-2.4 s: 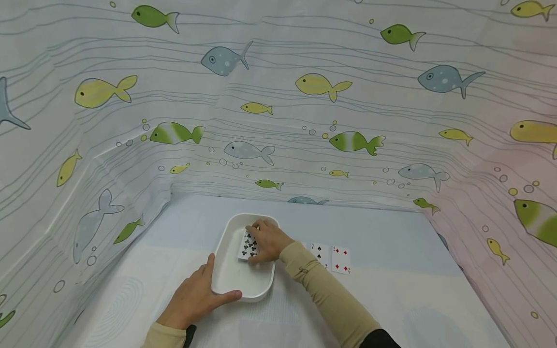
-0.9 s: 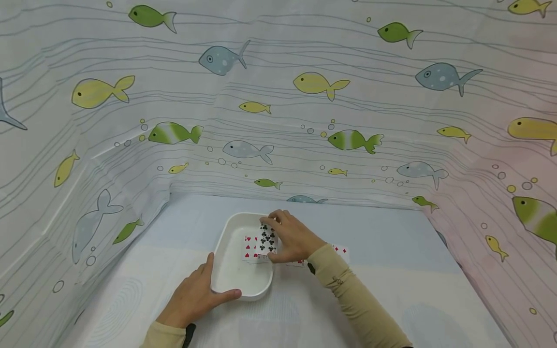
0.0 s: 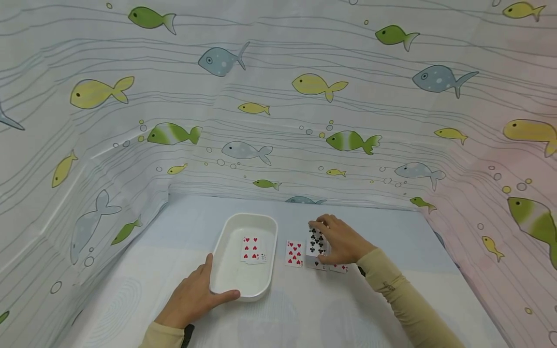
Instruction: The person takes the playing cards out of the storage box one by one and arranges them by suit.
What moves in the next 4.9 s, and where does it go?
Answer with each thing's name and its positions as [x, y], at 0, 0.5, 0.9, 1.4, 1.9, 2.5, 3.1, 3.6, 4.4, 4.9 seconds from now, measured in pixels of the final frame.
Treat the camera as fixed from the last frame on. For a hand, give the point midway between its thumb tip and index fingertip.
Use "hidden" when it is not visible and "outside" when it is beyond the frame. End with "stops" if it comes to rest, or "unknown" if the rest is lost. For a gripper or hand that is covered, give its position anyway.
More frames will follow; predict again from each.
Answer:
nine of clubs card: [316, 243] [341, 249] [356, 257] [360, 262] stops
right hand: [309, 242] [333, 249] [349, 257] [353, 263] [354, 263] [351, 259] [319, 241] [288, 234] [258, 227] [244, 231]

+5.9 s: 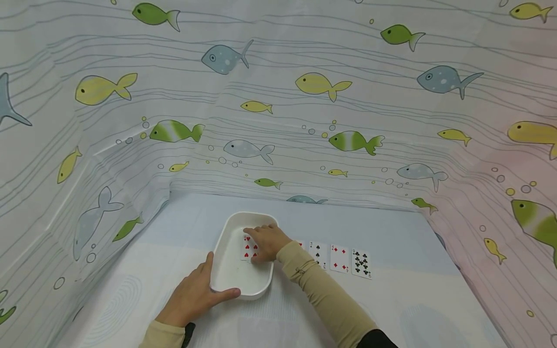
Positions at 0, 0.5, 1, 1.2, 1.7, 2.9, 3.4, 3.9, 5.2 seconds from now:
six of hearts card: [251, 247] [251, 248] [250, 246] [250, 245] [251, 243] [282, 244] [296, 261] [295, 281] [293, 287]
right hand: [241, 247] [242, 246] [240, 246] [241, 244] [243, 242] [273, 244] [287, 261] [286, 281] [284, 279]

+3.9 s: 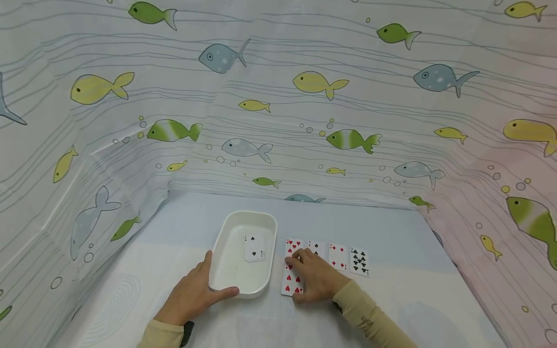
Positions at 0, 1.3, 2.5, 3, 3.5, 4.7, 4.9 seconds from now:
right hand: [284, 279] [282, 277] [260, 232] [252, 227] [244, 231] [244, 245] [243, 245]

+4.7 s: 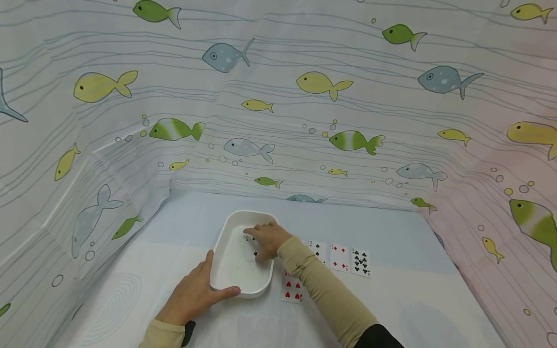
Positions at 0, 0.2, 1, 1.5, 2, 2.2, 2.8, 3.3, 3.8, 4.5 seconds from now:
two of spades card: [254, 246] [254, 246] [252, 247] [251, 246] [250, 245] [250, 244] [270, 249] [298, 263] [314, 280] [318, 286]
right hand: [244, 246] [244, 246] [244, 245] [243, 245] [241, 243] [241, 242] [261, 247] [289, 263] [304, 279] [307, 285]

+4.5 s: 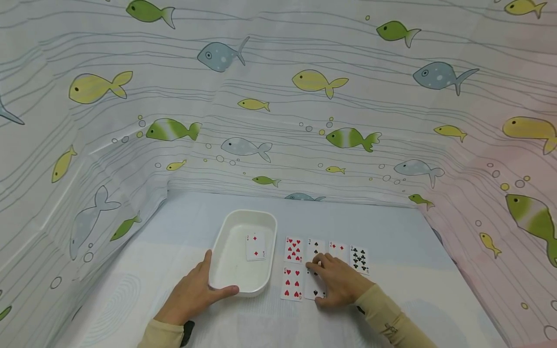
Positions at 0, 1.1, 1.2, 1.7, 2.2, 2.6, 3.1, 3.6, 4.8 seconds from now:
right hand: [305, 283] [300, 261] [298, 257] [284, 241] [270, 233] [260, 230] [251, 233] [245, 244] [245, 244]

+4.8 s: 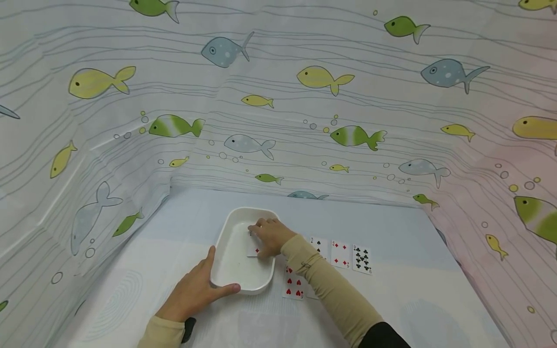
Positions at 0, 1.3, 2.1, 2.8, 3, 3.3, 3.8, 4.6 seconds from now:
two of diamonds card: [256, 244] [254, 240] [282, 243] [310, 255] [316, 258] [326, 266] [341, 281] [342, 286]
right hand: [248, 242] [247, 238] [274, 241] [302, 254] [310, 257] [319, 265] [333, 280] [337, 293]

